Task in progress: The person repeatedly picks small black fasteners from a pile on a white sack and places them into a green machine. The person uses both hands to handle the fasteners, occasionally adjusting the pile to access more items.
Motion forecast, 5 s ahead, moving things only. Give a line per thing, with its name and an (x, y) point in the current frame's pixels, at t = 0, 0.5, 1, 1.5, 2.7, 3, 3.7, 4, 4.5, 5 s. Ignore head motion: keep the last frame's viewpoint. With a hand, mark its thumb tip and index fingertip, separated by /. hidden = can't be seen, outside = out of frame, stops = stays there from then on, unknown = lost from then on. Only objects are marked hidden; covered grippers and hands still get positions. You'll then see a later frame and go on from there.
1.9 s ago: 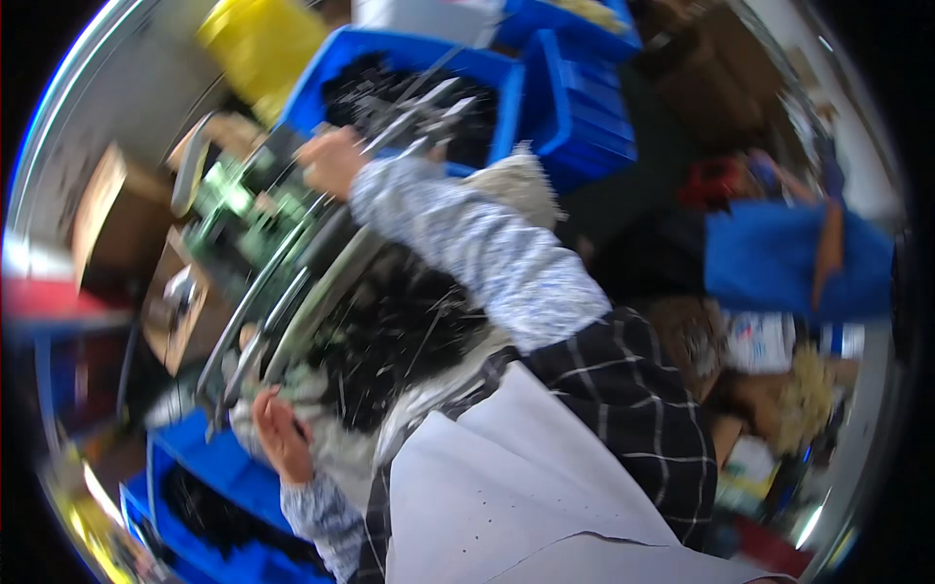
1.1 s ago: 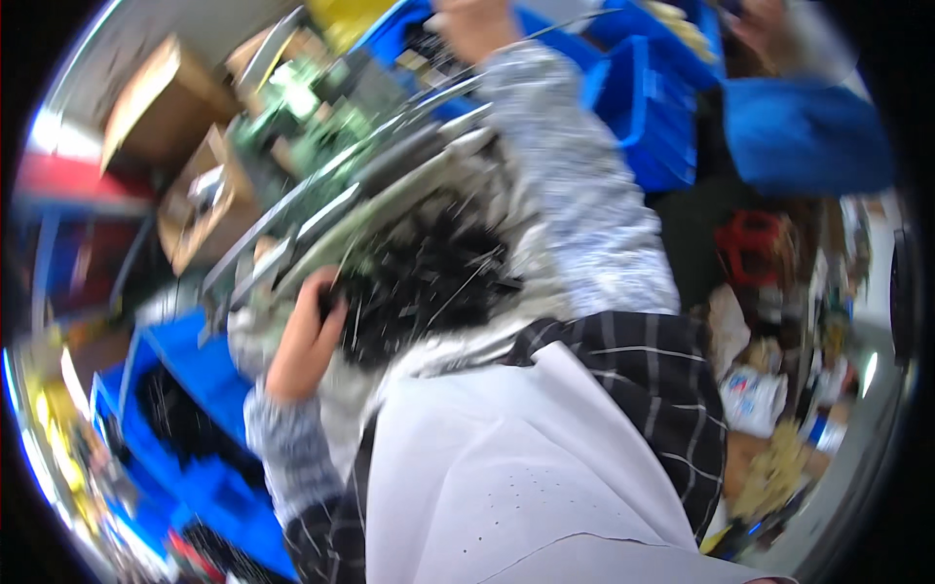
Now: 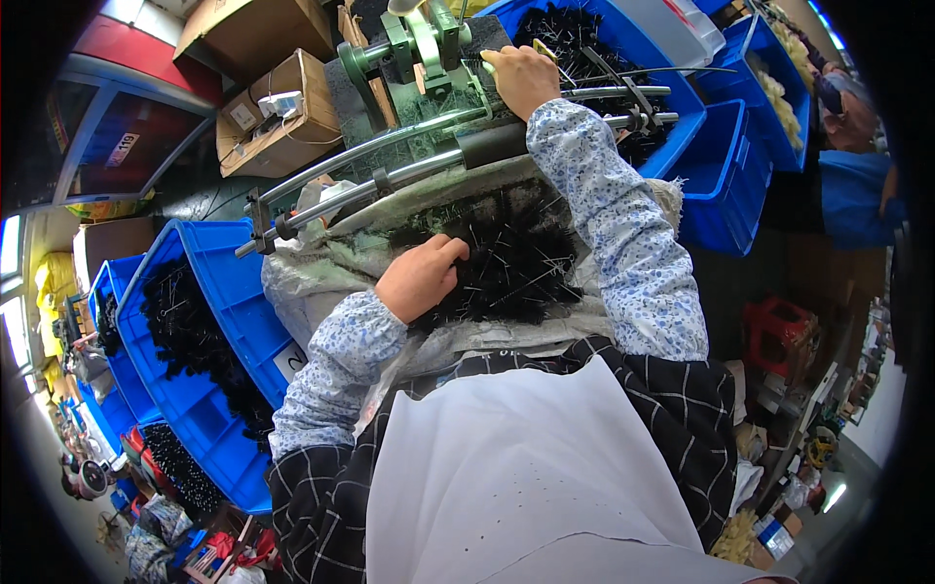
black wire-stem brush: (475, 58) (485, 55) (435, 68) (480, 54) hidden hidden hidden hidden hidden hidden
black wire-stem brush: hidden (462, 262) (413, 267) (418, 227) (479, 58) (476, 59) (480, 57) (430, 67) (487, 52) hidden
black wire-stem brush: hidden hidden hidden hidden (438, 241) (409, 233) (412, 226) (413, 230) (417, 213) (451, 175)
sliding machine carriage with black sleeve: (494, 145) (500, 143) (442, 160) (505, 137) (501, 144) (501, 144) (496, 145) (431, 163) (509, 139) (512, 135)
left hand: (451, 274)/(461, 257) (449, 274)/(457, 260) (401, 283)/(410, 260) (381, 249)/(389, 227) (438, 255)/(438, 226) (410, 248)/(409, 217) (407, 244)/(403, 214) (412, 246)/(409, 215) (398, 232)/(400, 208) (444, 197)/(443, 171)
right hand: (498, 65)/(486, 59) (510, 68)/(516, 42) (455, 80)/(456, 64) (504, 61)/(507, 51) (501, 62)/(489, 55) (501, 62)/(489, 53) (503, 70)/(504, 49) (451, 78)/(453, 72) (511, 44)/(517, 47) (476, 176)/(459, 148)

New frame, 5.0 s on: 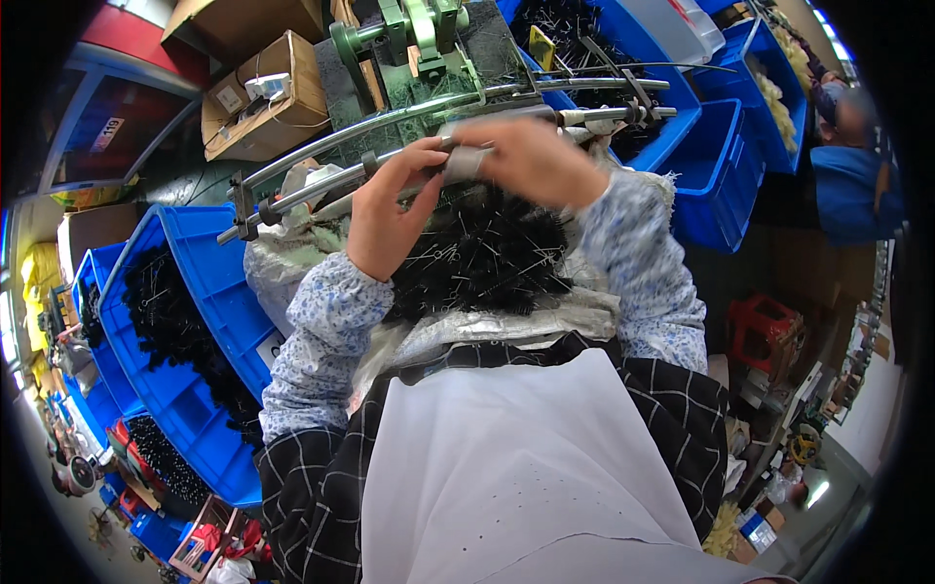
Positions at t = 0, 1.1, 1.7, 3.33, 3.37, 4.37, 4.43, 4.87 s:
black wire-stem brush: (443, 161) (472, 38) (419, 54) hidden hidden hidden hidden hidden
black wire-stem brush: hidden (382, 204) (387, 195) (458, 44) (458, 45) (437, 47) (450, 46) hidden
black wire-stem brush: hidden hidden hidden (391, 241) (390, 240) (401, 202) (397, 201) (426, 190)
sliding machine carriage with black sleeve: (507, 121) (494, 130) (426, 145) (486, 130) (486, 130) (447, 141) (464, 135) (489, 133)
left hand: (435, 182)/(435, 156) (386, 218)/(386, 187) (380, 209)/(377, 180) (385, 265)/(378, 237) (386, 261)/(378, 234) (381, 220)/(383, 191) (376, 219)/(378, 190) (395, 203)/(399, 182)
right hand: (468, 162)/(451, 133) (492, 54)/(494, 28) (443, 63)/(446, 49) (485, 47)/(469, 40) (484, 47)/(468, 40) (461, 61)/(462, 43) (476, 59)/(477, 40) (542, 21)/(548, 20)

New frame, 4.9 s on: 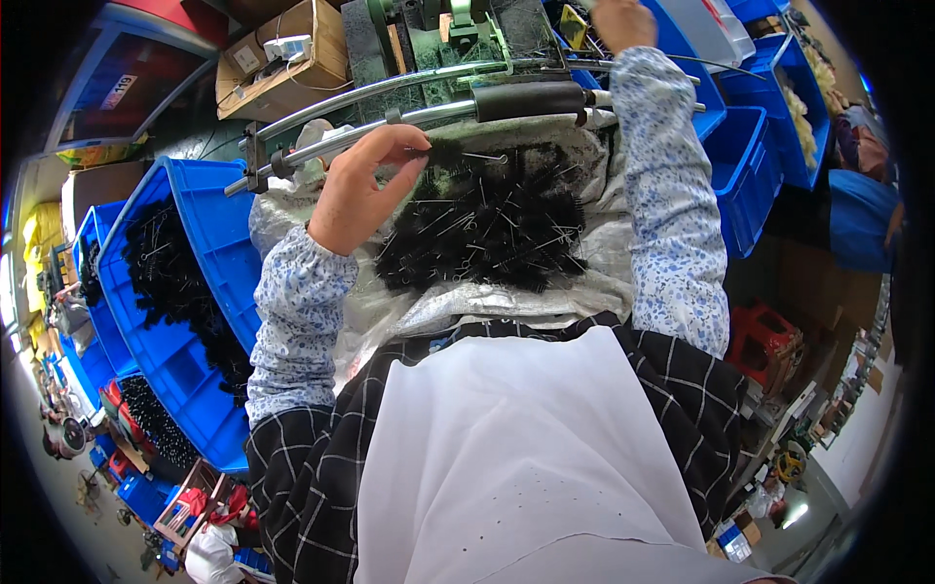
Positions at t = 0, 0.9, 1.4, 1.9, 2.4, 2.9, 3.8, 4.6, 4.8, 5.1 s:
black wire-stem brush: (450, 153) (490, 13) (503, 11) (451, 19) (519, 13) hidden hidden hidden hidden hidden
black wire-stem brush: hidden hidden (388, 201) (410, 194) (438, 171) (452, 131) (489, 12) (450, 18) (489, 16) (512, 15)
black wire-stem brush: hidden hidden hidden hidden hidden hidden (420, 204) (415, 184) (411, 180) (440, 178)
sliding machine carriage with black sleeve: (529, 101) (529, 101) (518, 99) (452, 110) (531, 101) (521, 97) (521, 97) (449, 110) (499, 102) (522, 101)
left hand: (416, 164)/(422, 143) (412, 233)/(412, 202) (381, 225)/(390, 188) (396, 212)/(404, 182) (404, 185)/(406, 159) (436, 166)/(426, 139) (414, 220)/(423, 196) (400, 200)/(411, 175) (389, 194)/(397, 169) (413, 189)/(421, 163)
right hand: (579, 1)/(584, 2) (513, 19)/(501, 9) (529, 28)/(535, 9) (479, 28)/(483, 25) (548, 10)/(551, 12) (477, 122)/(465, 101) (510, 18)/(501, 8) (477, 28)/(482, 24) (516, 28)/(518, 16) (552, 12)/(555, 11)

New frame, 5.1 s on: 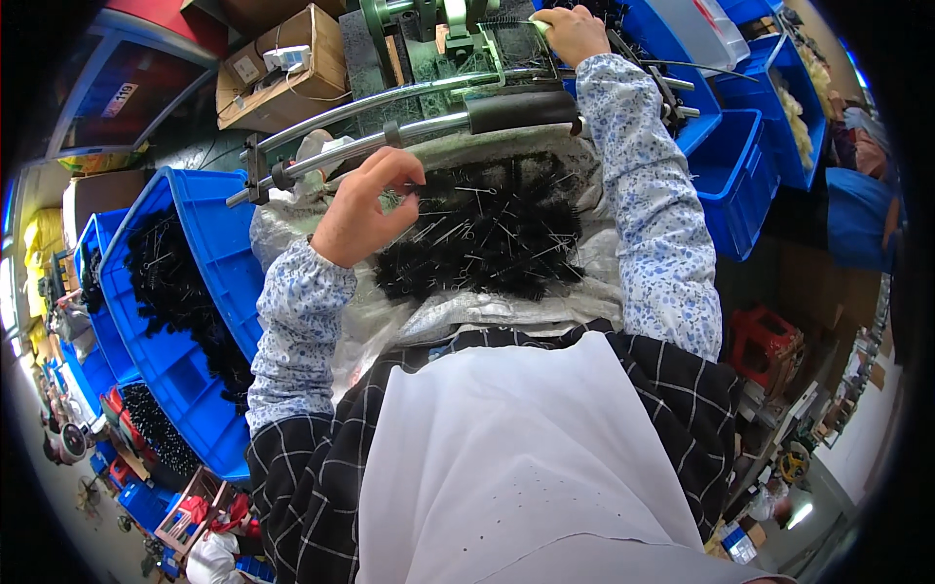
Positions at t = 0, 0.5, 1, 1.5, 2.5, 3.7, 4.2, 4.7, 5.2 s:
black wire-stem brush: (438, 188) (457, 156) (489, 26) (499, 27) (512, 24) hidden hidden hidden hidden
black wire-stem brush: hidden hidden hidden (445, 210) (465, 187) (487, 25) (483, 25) (500, 25) (461, 29)
black wire-stem brush: hidden hidden hidden hidden hidden hidden (399, 205) (403, 189) (406, 178)
sliding machine carriage with black sleeve: (520, 111) (515, 110) (515, 110) (512, 112) (522, 112) (508, 113) (508, 113) (513, 112) (466, 120)
left hand: (412, 199)/(419, 174) (438, 181)/(434, 154) (461, 229)/(473, 203) (417, 227)/(443, 199) (433, 201)/(446, 173) (436, 228)/(444, 204) (399, 219)/(403, 199) (400, 204)/(404, 184) (398, 192)/(401, 167)
right hand: (549, 21)/(552, 20) (479, 148)/(466, 131) (515, 33)/(500, 24) (522, 38)/(529, 18) (543, 21)/(547, 20) (510, 31)/(499, 21) (508, 29)/(497, 20) (523, 39)/(528, 17) (490, 36)/(493, 31)

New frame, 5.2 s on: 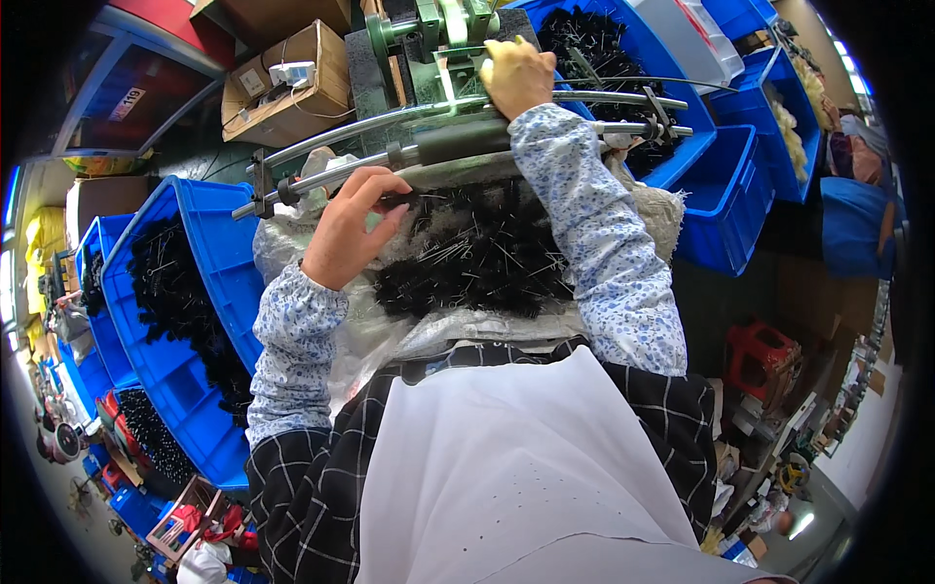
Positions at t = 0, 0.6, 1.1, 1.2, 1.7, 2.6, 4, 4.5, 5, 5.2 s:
black wire-stem brush: (408, 197) (447, 182) (498, 56) (496, 47) (485, 42) (501, 49) hidden hidden hidden hidden
black wire-stem brush: hidden hidden hidden (402, 273) (402, 253) (402, 207) (490, 49) (496, 47) (451, 53) (479, 48)
black wire-stem brush: hidden hidden hidden hidden hidden hidden (409, 227) (414, 204) (407, 191) (404, 190)
sliding machine carriage with black sleeve: (466, 142) (511, 134) (511, 134) (511, 134) (511, 134) (511, 134) (507, 135) (510, 134) (446, 145) (483, 138)
left hand: (400, 211)/(403, 187) (435, 192)/(433, 168) (408, 264)/(398, 220) (402, 290)/(398, 252) (400, 271)/(410, 242) (378, 221)/(375, 200) (396, 243)/(403, 214) (406, 220)/(400, 192) (395, 206)/(392, 176) (385, 207)/(384, 178)
right hand: (491, 59)/(493, 54) (587, 32)/(591, 33) (516, 67)/(509, 54) (516, 59)/(510, 45) (506, 52)/(503, 35) (524, 59)/(527, 50) (515, 57)/(508, 44) (517, 58)/(518, 36) (475, 65)/(479, 49) (504, 61)/(507, 44)

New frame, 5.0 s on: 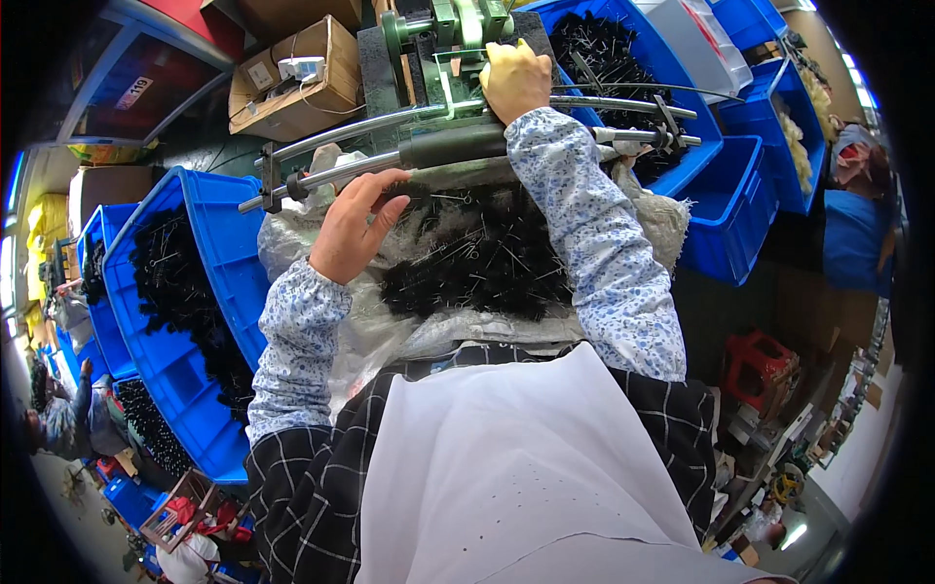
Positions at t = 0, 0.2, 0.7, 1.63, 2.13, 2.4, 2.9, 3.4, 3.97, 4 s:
black wire-stem brush: (463, 54) (490, 49) hidden hidden hidden hidden hidden hidden hidden hidden
black wire-stem brush: (416, 191) (413, 190) (454, 181) (507, 53) (516, 48) (485, 51) (521, 51) hidden hidden hidden
black wire-stem brush: hidden hidden hidden (403, 275) (384, 246) (407, 222) (402, 193) (463, 179) (517, 51) (516, 51)
sliding machine carriage with black sleeve: (457, 146) (494, 140) (528, 137) (528, 137) (526, 136) (486, 142) (533, 136) stops
left hand: (404, 205)/(402, 175) (394, 206)/(394, 178) (431, 203)/(432, 172) (396, 293)/(400, 264) (386, 265)/(386, 232) (397, 242)/(390, 214) (380, 208)/(386, 185) (445, 195)/(447, 167) (418, 295)/(425, 258) (418, 292)/(425, 257)
right hand: (486, 66)/(491, 50) (515, 64)/(518, 46) (604, 37)/(606, 33) (527, 59)/(518, 46) (538, 65)/(544, 44) (507, 67)/(509, 47) (542, 61)/(545, 47) (582, 65)/(583, 51) (539, 60)/(533, 47) (538, 60)/(531, 47)

